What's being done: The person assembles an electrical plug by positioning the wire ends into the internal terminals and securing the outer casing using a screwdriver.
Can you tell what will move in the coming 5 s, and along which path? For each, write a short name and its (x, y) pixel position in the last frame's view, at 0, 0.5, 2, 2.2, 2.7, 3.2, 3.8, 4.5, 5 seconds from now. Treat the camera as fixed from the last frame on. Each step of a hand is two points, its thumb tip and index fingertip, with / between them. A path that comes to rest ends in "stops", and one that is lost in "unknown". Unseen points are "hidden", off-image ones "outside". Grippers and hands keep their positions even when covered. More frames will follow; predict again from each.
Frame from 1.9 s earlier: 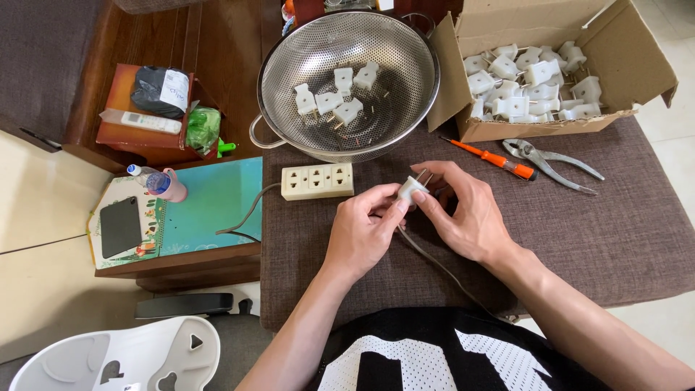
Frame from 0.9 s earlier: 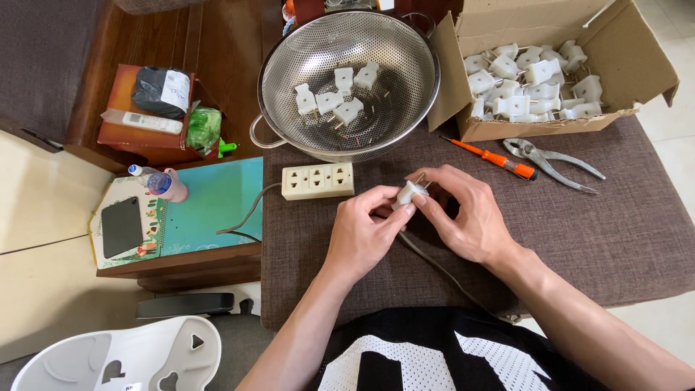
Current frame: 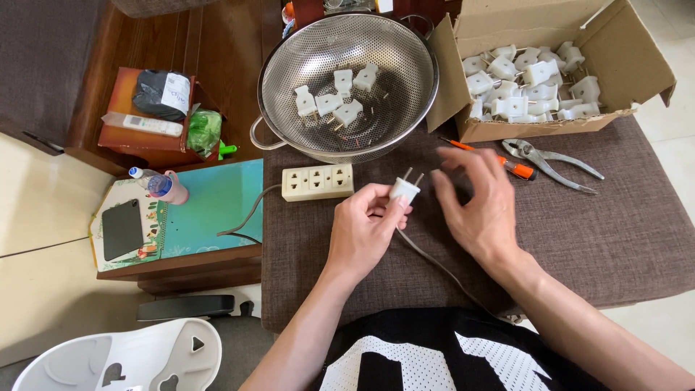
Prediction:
white two-pin plug: (404, 191) (392, 183) stops
orange screwdriver: (502, 162) (490, 165) (454, 201) (449, 195) stops
left hand: (403, 201)/(403, 196) (395, 189)/(396, 190) (396, 198)/(389, 190) stops
right hand: (440, 172)/(440, 149) (494, 171)/(503, 165) (456, 203)/(454, 195) (457, 199)/(461, 193) (468, 190)/(469, 199) (460, 195)/(470, 176) (466, 185)/(462, 190) (457, 190)/(457, 189) (454, 194)/(454, 189)

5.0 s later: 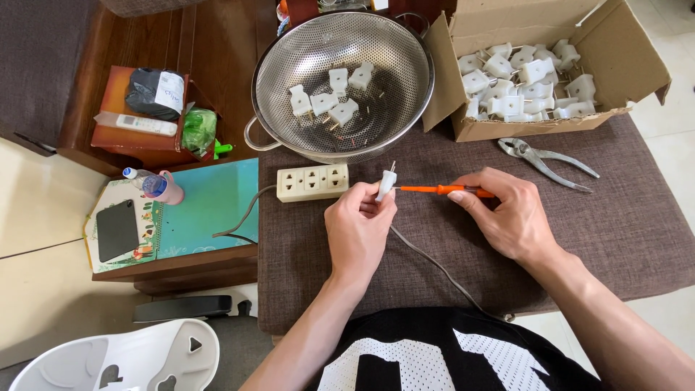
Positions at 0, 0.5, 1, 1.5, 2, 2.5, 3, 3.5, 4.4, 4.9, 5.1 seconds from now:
right hand: (452, 191)/(452, 186) (458, 188)/(454, 190) (448, 198)/(448, 194) (452, 199)/(446, 201) (445, 205)/(445, 199) (447, 202)/(445, 201) (450, 205)/(448, 209) (449, 206)/(446, 210) (445, 198)/(445, 192) stops

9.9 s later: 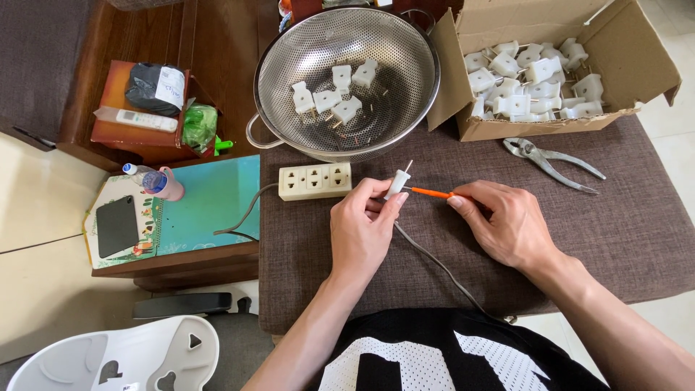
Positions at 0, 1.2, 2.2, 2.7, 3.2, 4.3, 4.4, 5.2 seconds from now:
white two-pin plug: (399, 181) (396, 178) (347, 159) (427, 214) (384, 217) (392, 204) (392, 196) (381, 183)
orange screwdriver: (452, 197) (470, 159) (466, 168) stops
cream power strip: (315, 181) (315, 181) (315, 181) (315, 181) (315, 181) (315, 181) (316, 185) (356, 198)
grey power cord: (444, 266) (446, 266) (481, 219) (661, 93) (532, 118) (581, 152) (578, 152) (562, 154)
left hand: (403, 194)/(393, 185) (401, 190)/(388, 177) (364, 176)/(361, 156) (451, 230)/(439, 204) (387, 200)/(393, 209) (345, 203)/(338, 181) (321, 201)/(290, 174) (353, 215)/(321, 184)
right hand: (454, 195)/(450, 198) (479, 175)/(478, 157) (573, 271)/(549, 268) (687, 62)/(680, 28) (591, 134)/(587, 93) (392, 226)/(391, 193) (392, 216)/(394, 185) (389, 196)/(380, 171)

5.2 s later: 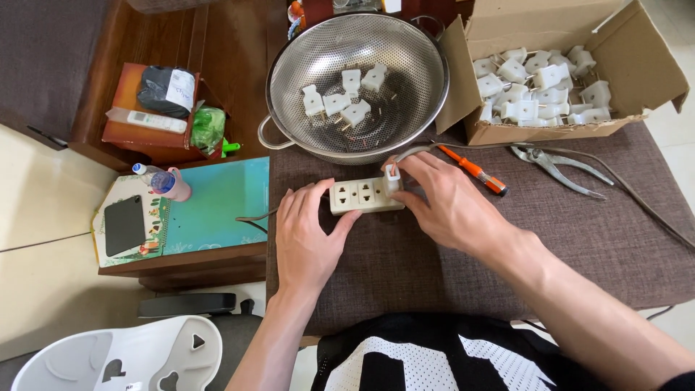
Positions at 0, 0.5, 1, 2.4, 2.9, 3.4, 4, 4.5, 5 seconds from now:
left hand: (362, 212)/(331, 181) (363, 206)/(330, 179) (346, 204)/(347, 225) (438, 208)/(472, 212) (418, 218)/(448, 208) (435, 216)/(456, 205) (373, 227)/(403, 187) (376, 248)/(397, 258) (387, 263)/(389, 282)
right hand: (398, 193)/(389, 169) (432, 193)/(432, 209) (438, 194)/(463, 240) (396, 252)/(397, 290) (407, 281)/(411, 284) (397, 257)/(399, 262) (473, 217)/(455, 181) (469, 246)/(447, 246) (456, 259)/(447, 271)

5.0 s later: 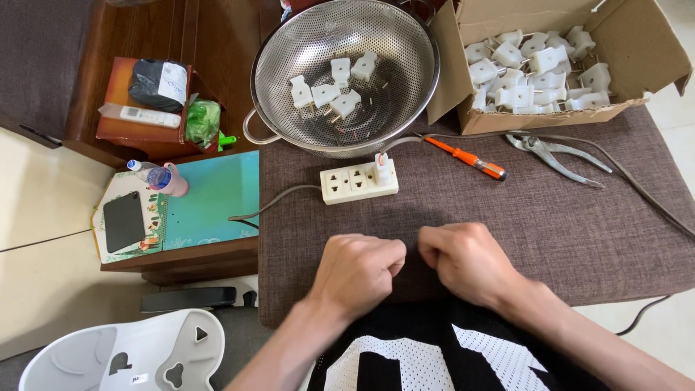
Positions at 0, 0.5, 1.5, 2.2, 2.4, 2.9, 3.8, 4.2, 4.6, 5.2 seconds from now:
white two-pin plug: (381, 168) (381, 168) (381, 168) (381, 168) (381, 168) (384, 171) (387, 179) (387, 178) (386, 180) (389, 183)
left hand: (379, 260)/(381, 280) (377, 237)/(384, 257) (380, 235)/(385, 254) (351, 191)/(330, 167) (370, 202)/(333, 164) (365, 200)/(334, 164) (371, 205)/(339, 167) (371, 204)/(339, 167) (370, 204)/(339, 165) (375, 210)/(350, 165)
right hand: (450, 253)/(441, 267) (437, 231)/(426, 254) (436, 228)/(424, 251) (416, 194)/(409, 164) (392, 191)/(392, 159) (391, 188)/(388, 164) (387, 196)/(391, 172) (389, 194)/(391, 170) (388, 195)/(390, 174) (386, 199)/(389, 177)

